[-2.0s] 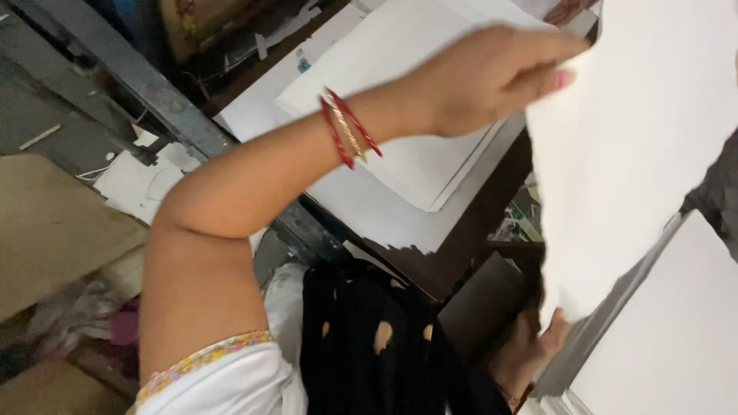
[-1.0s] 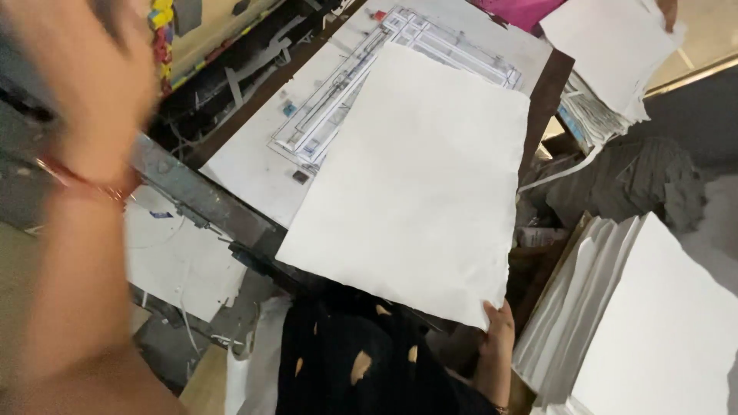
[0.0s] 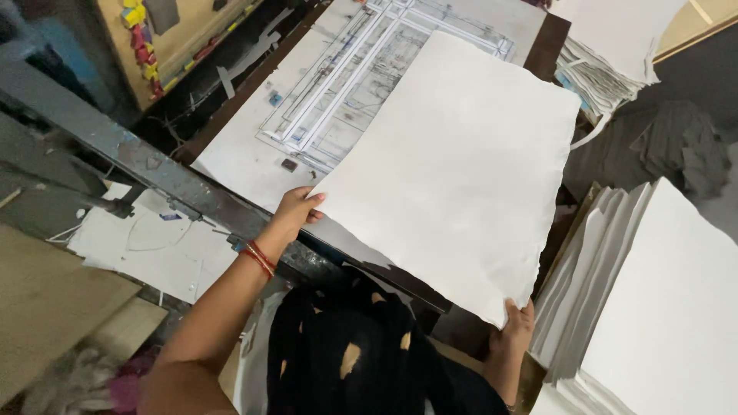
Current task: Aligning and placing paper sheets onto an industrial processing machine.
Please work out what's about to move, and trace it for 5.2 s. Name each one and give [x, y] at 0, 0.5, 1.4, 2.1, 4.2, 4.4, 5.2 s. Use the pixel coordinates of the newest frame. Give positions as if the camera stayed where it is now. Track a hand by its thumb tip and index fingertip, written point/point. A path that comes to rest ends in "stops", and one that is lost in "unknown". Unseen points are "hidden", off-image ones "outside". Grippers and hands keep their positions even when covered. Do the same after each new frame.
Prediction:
large white paper sheet: [461, 173] [467, 150] [394, 101] [392, 96] [432, 115] [432, 115] hidden
large white paper sheet: [671, 305] [671, 305] [671, 305] [671, 305] outside outside [733, 240]
left hand: [322, 195]/[324, 193] [361, 106]/[360, 94] [282, 130]/[272, 126] [271, 131]/[263, 128] unknown
right hand: [510, 300]/[518, 284] [494, 269]/[502, 258] [446, 206]/[463, 197] [483, 244]/[491, 234] [599, 267]/[627, 253] [609, 268]/[626, 260] [627, 273]/[633, 268]

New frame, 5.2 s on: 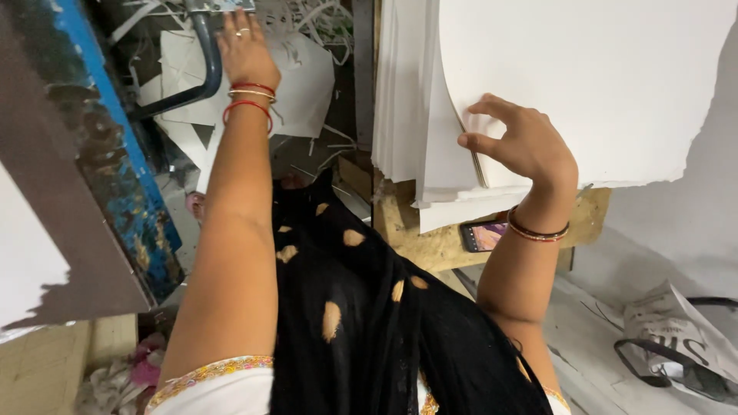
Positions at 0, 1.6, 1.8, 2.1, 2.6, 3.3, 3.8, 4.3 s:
large white paper sheet: [582, 75] outside [577, 11] [647, 55] [608, 81] [519, 115] [621, 192] [190, 75]
left hand: [263, 59]/[249, 12] outside unknown
right hand: [461, 142]/[474, 112] [454, 158]/[466, 119] [454, 161]/[467, 128] [456, 145]/[472, 121] [406, 64]/[421, 81] [492, 145]/[517, 138] [454, 185]/[454, 168] [412, 118]/[416, 81]

